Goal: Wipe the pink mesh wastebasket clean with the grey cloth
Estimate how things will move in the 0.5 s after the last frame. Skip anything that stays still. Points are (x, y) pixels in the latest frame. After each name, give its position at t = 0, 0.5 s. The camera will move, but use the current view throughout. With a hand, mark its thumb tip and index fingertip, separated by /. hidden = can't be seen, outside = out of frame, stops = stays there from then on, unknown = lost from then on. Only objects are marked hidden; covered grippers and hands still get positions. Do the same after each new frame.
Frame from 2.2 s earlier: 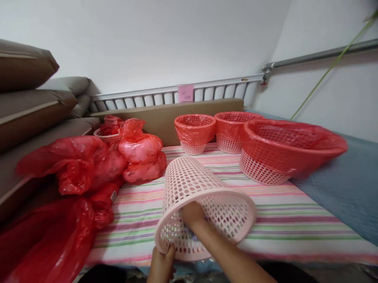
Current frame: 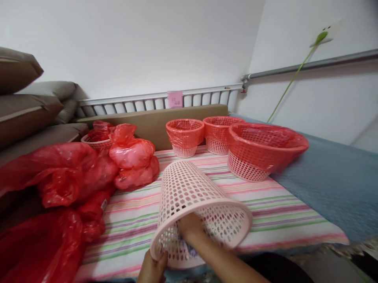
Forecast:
grey cloth: (184, 240) (181, 219)
right hand: (179, 216)/(177, 209) (174, 198)/(173, 189)

